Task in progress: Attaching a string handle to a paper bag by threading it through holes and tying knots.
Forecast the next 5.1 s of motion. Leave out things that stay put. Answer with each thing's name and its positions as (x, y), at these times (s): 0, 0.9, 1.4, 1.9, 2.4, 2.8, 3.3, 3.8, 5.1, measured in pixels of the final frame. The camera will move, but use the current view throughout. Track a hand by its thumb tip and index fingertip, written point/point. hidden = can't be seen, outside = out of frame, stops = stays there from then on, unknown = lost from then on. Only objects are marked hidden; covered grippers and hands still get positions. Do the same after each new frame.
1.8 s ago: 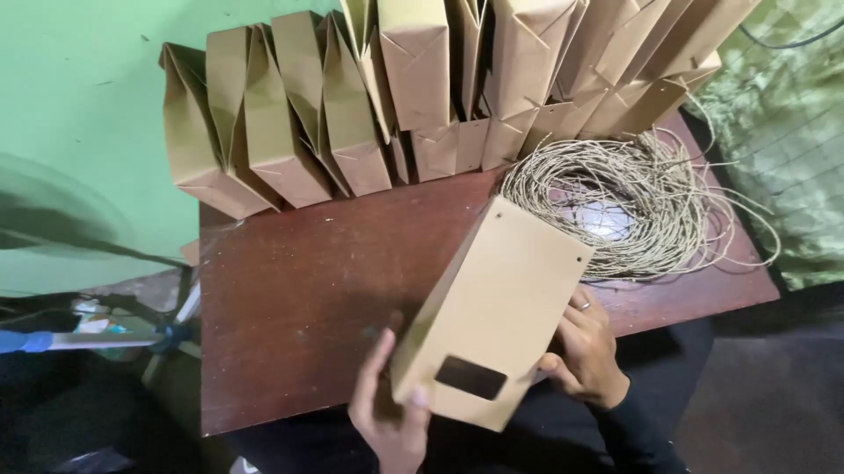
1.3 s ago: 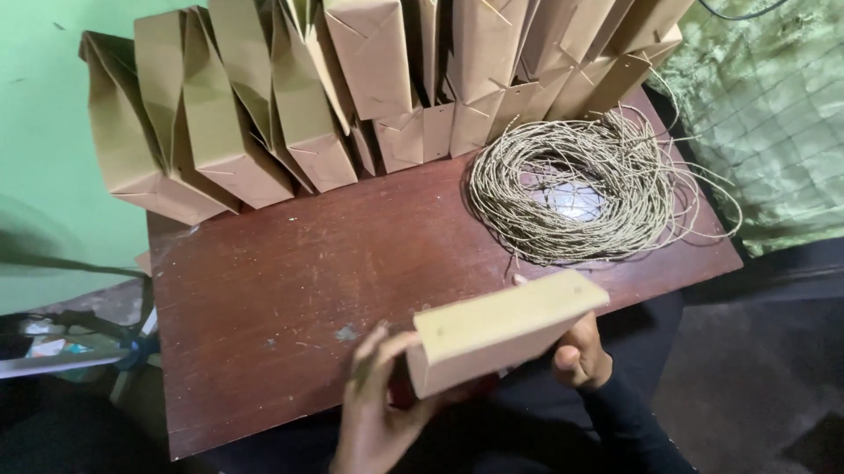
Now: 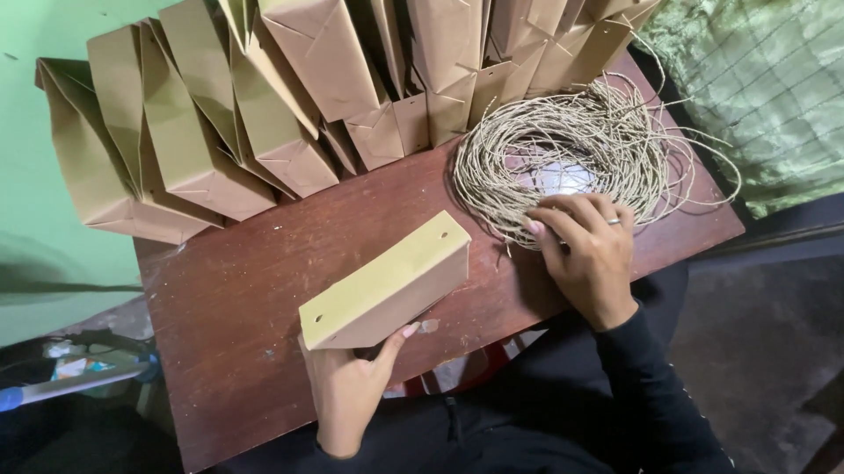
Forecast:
piece of twine: hidden (567, 263) (491, 365) (449, 468) outside (442, 456) (444, 450) outside (506, 350)
left hand: (411, 330)/(373, 301) (411, 328)/(373, 301) (410, 328)/(367, 298) (409, 325)/(372, 302) (408, 335)/(350, 299) (404, 336)/(341, 301) (390, 346)/(327, 312) (437, 384)/(432, 399) (525, 404)/(512, 406)
right hand: (529, 217)/(529, 214) (560, 255)/(559, 264) (488, 365)/(502, 361) (447, 470)/(453, 455) outside/(451, 462) (443, 457)/(453, 445) (444, 454)/(452, 441) outside (503, 343)/(507, 333)

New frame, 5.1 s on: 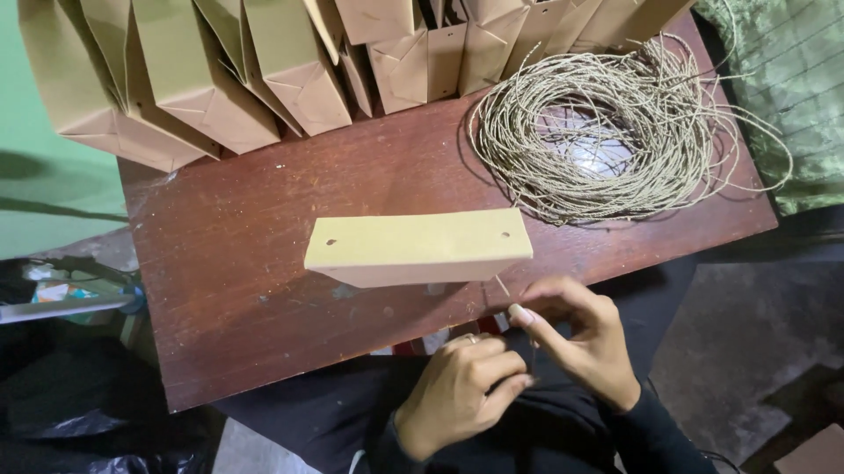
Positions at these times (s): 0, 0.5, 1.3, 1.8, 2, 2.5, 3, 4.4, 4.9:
brown paper bag with window: (418, 250) (418, 250) (418, 250) (425, 251) (429, 247) (478, 250) (495, 249) (501, 279) (504, 283)
piece of twine: (517, 323) (547, 348) (568, 287) (541, 309) (533, 308) (502, 338) (519, 353) (486, 400) (481, 406)
left hand: (530, 379)/(515, 380) (543, 385)/(525, 388) (383, 356)/(385, 349) (357, 274)/(309, 249) (370, 270)/(318, 256) (435, 293)/(412, 304) (449, 308)/(418, 323) (452, 350)/(434, 344) (442, 401)/(412, 339)
right hand: (516, 315)/(521, 306) (539, 292)/(542, 284) (573, 290)/(567, 295) (551, 304)/(545, 309) (541, 303)/(539, 310) (509, 336)/(520, 317) (534, 344)/(554, 337) (464, 345)/(483, 340) (465, 353)/(480, 341)

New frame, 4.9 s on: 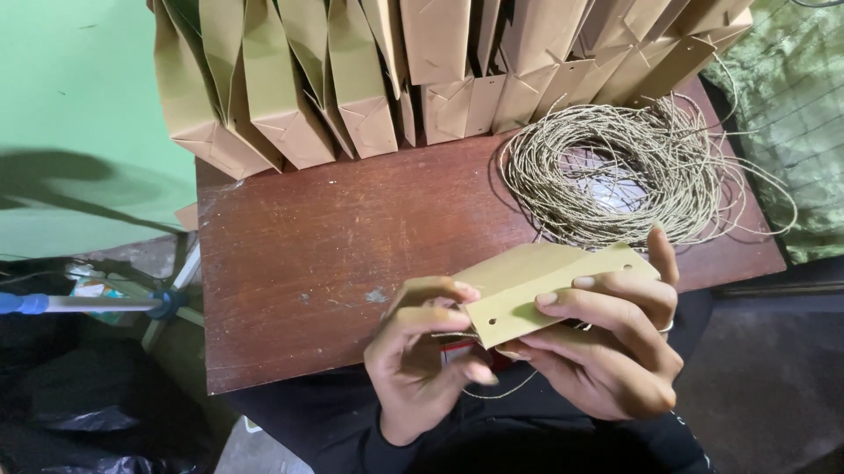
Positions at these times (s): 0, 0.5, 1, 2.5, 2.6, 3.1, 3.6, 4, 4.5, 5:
brown paper bag with window: (541, 286) (540, 286) (539, 285) (542, 302) (539, 302) (467, 288) (400, 282) (372, 283) (365, 284) (417, 297)
piece of twine: (521, 382) (454, 361) (439, 318) (557, 351) (559, 344) (494, 305) (500, 307) (513, 284) (525, 295) (477, 304)
left hand: (489, 372)/(464, 322) (439, 327)/(433, 338) (365, 356)/(348, 327) (520, 355)/(534, 319) (510, 350)/(525, 320) (439, 322)/(457, 290) (322, 301)/(339, 294) (274, 312)/(277, 326) (260, 311)/(289, 325) (342, 310)/(349, 324)
right hand: (507, 339)/(521, 329) (484, 330)/(512, 321) (503, 340)/(512, 326) (645, 307)/(600, 294) (634, 307)/(590, 291) (511, 330)/(519, 290) (625, 313)/(621, 338) (785, 291)/(742, 315) (829, 268)/(823, 298) (687, 290)/(698, 270)

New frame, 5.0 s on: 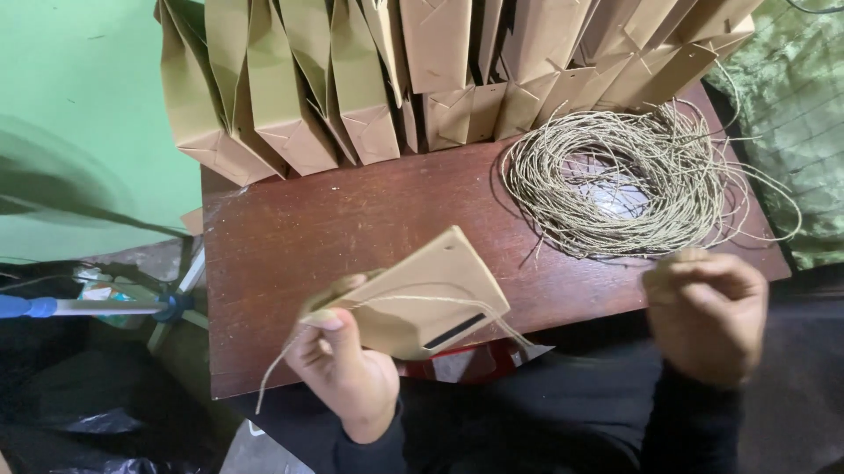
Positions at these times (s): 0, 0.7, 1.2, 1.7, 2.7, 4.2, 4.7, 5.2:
brown paper bag with window: (415, 298) (474, 309) (477, 309) (478, 311) (436, 296) (415, 293) stops
piece of twine: (475, 305) (519, 455) (540, 462) (556, 464) (559, 337) (685, 253) (646, 275) (586, 255)
left hand: (340, 311)/(348, 324) (434, 333)/(453, 307) (437, 335)/(453, 309) (434, 339)/(453, 315) (504, 387)/(496, 350) (505, 329)/(506, 343) (499, 327)/(501, 344) (497, 330)/(500, 345)
right hand: (685, 291)/(695, 272) (558, 352)/(556, 339) (584, 347)/(573, 335) (587, 337)/(573, 320) (549, 313)/(530, 278) (758, 226)/(736, 238) outside unknown

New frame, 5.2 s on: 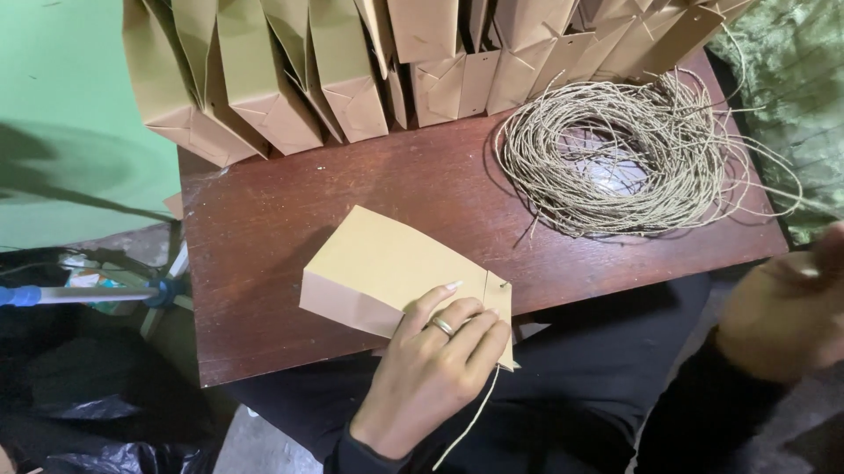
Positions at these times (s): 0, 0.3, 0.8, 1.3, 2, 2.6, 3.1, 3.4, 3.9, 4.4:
brown paper bag with window: (402, 279) (398, 274) (394, 274) (394, 269) (397, 270) (394, 273) (395, 277) (402, 279) (432, 286) (538, 331)
piece of twine: (583, 237) (532, 222) (571, 236) (580, 237) (602, 244) (600, 242) (586, 270) (581, 260) (623, 292) (670, 400)
left hand: (491, 319)/(494, 335) (485, 315)/(485, 339) (483, 337)/(463, 350) (484, 333)/(470, 345) (500, 341)/(475, 345) (496, 344)/(474, 347) (497, 345)/(476, 352) (469, 340)/(468, 369) (474, 390)/(415, 385) (509, 439)/(458, 397)

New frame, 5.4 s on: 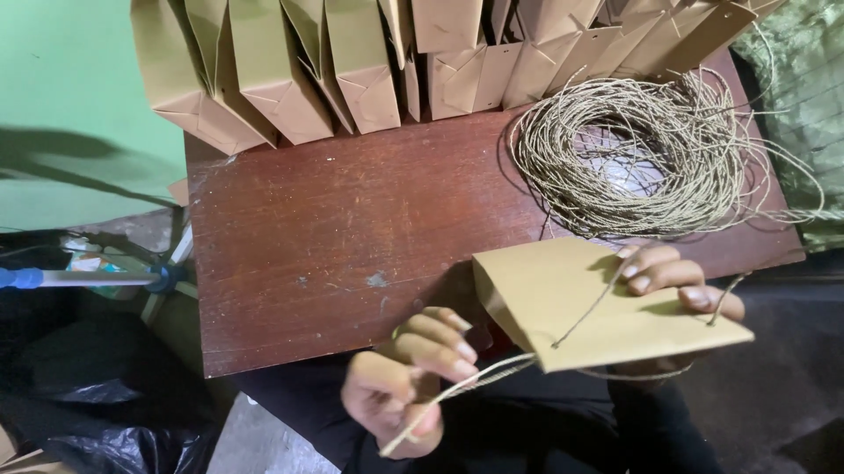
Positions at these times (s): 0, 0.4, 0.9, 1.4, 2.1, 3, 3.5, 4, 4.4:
brown paper bag with window: (593, 305) (586, 300) (587, 294) stops
piece of twine: (587, 313) (466, 356) (455, 348) (453, 353) (454, 345) (456, 339) (464, 338) (494, 355) (493, 344)
left hand: (428, 421)/(418, 393) (378, 436)/(342, 411) (399, 394)/(325, 384) (405, 391)/(357, 391) (398, 371)/(345, 382) (391, 358)/(341, 381) (390, 380)/(371, 400) (445, 429)/(446, 443) (495, 382)/(543, 367)
right hand: (697, 337)/(689, 297) (668, 334)/(673, 292) (714, 323)/(664, 283) (690, 327)/(663, 285) (676, 323)/(664, 283) (703, 319)/(664, 282) (669, 331)/(666, 284) (675, 321)/(664, 284) (689, 300)/(661, 278)

